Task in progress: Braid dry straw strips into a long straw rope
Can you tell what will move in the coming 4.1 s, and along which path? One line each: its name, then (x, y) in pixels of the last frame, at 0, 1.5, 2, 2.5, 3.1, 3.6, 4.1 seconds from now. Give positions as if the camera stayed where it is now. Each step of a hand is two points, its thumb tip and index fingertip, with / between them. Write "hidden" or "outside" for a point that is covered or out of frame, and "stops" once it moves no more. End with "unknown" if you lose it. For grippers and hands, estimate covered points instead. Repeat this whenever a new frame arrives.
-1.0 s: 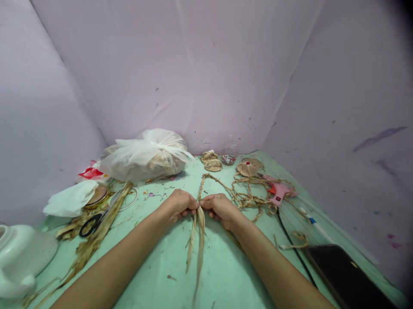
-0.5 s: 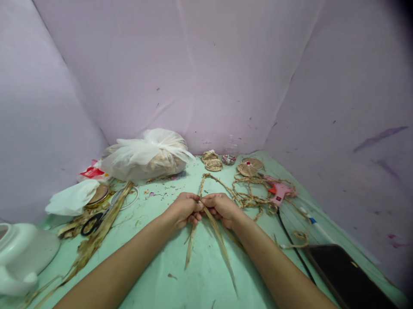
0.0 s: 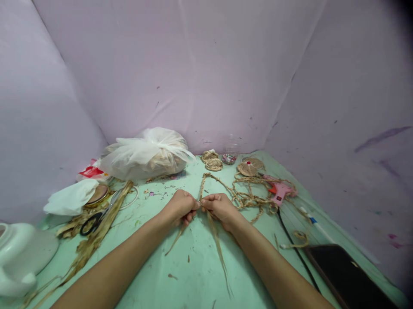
left hand: (199, 207)/(198, 208) (199, 209)/(200, 211) (196, 214)/(196, 218) (197, 206)/(198, 208) (198, 216)/(198, 217) stops
right hand: (201, 202)/(203, 209) (201, 208)/(202, 212) (201, 207)/(201, 210) (199, 207)/(201, 209) (207, 212)/(205, 218) (211, 218)/(208, 215) (198, 230)/(195, 225)

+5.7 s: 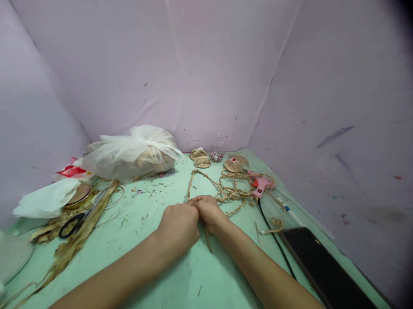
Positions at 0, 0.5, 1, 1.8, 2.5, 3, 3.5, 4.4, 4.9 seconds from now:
woven disc with red centre: (236, 163) (236, 163) (236, 163) (236, 163) (236, 163) (236, 163) (227, 161) (210, 156) (207, 155)
small braided straw coaster: (199, 154) (199, 154) (199, 154) (199, 154) (199, 154) (199, 154) (199, 154) (199, 154) (186, 163)
left hand: (193, 221)/(196, 220) (189, 206)/(186, 212) (184, 212)/(182, 214) (185, 212)/(185, 212) stops
right hand: (190, 208)/(190, 207) (188, 207)/(189, 209) (199, 207)/(198, 208) (223, 144)/(231, 135) (224, 145)/(230, 142) (226, 148)/(233, 135) unknown

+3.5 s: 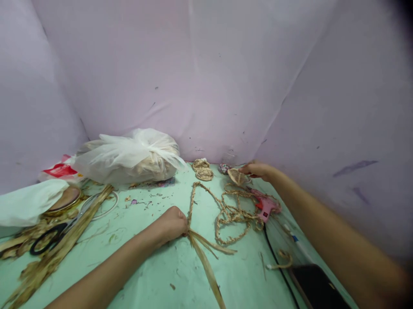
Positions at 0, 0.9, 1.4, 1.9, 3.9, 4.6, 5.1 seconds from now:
clear jar of beads: (225, 165) (225, 165) (225, 165) (225, 165) (242, 171) (243, 174) (243, 174)
woven disc with red centre: (231, 176) (214, 169) (212, 168) stops
small braided straw coaster: (204, 174) (204, 174) (202, 167) (214, 177) stops
small braided straw coaster: (201, 166) (201, 166) (189, 174) stops

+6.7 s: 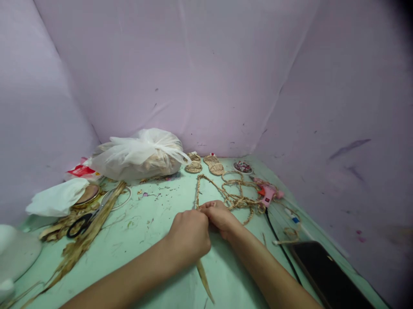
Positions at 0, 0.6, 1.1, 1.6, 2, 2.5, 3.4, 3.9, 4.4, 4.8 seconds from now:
left hand: (201, 224)/(202, 227) (200, 214)/(200, 220) (197, 220)/(196, 221) (198, 220)/(195, 221) (199, 219)/(194, 220) (195, 223)/(191, 227) (197, 219)/(195, 223) (197, 222)/(195, 225) (195, 224)/(197, 225) (197, 222)/(192, 224)

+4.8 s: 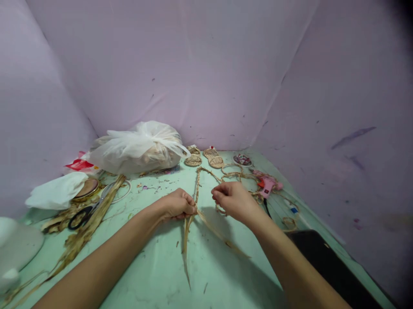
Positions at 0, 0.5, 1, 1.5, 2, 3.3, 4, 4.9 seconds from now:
dry straw strip: hidden hidden hidden hidden hidden outside outside (166, 240)
left hand: (197, 213)/(191, 215) (188, 216)/(189, 217) (205, 236)/(206, 234) (197, 215)/(199, 219) (196, 218)/(194, 217) (186, 214)/(189, 212) outside (187, 216)/(186, 218)
right hand: (211, 201)/(209, 206) (198, 214)/(199, 215) (200, 215)/(199, 213) (197, 213)/(199, 217) (205, 222)/(203, 221) (194, 214)/(200, 215) (192, 212)/(199, 214) (194, 212)/(196, 213)

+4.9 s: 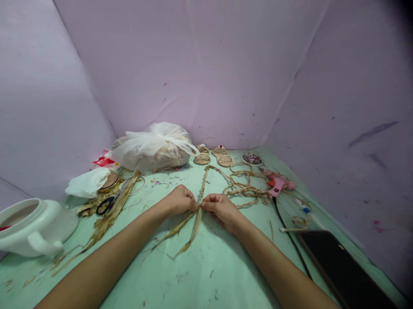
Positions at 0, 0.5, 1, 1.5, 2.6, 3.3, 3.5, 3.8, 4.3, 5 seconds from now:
dry straw strip: (177, 228) (181, 232) (188, 238) (188, 234) (192, 239) (190, 235) (187, 242) hidden hidden hidden
left hand: (195, 209)/(194, 211) (202, 212)/(196, 212) (204, 211)/(203, 207) (200, 211)/(199, 212) (199, 218)/(195, 215) (199, 216)/(198, 216) (196, 216)/(197, 219) (193, 217)/(193, 221) (198, 213)/(199, 214) (199, 218)/(198, 221)
right hand: (202, 206)/(204, 207) (201, 204)/(204, 206) (201, 203)/(204, 206) (207, 208)/(204, 211) (208, 219)/(207, 225) (204, 216)/(205, 221) (204, 216)/(204, 219) stops

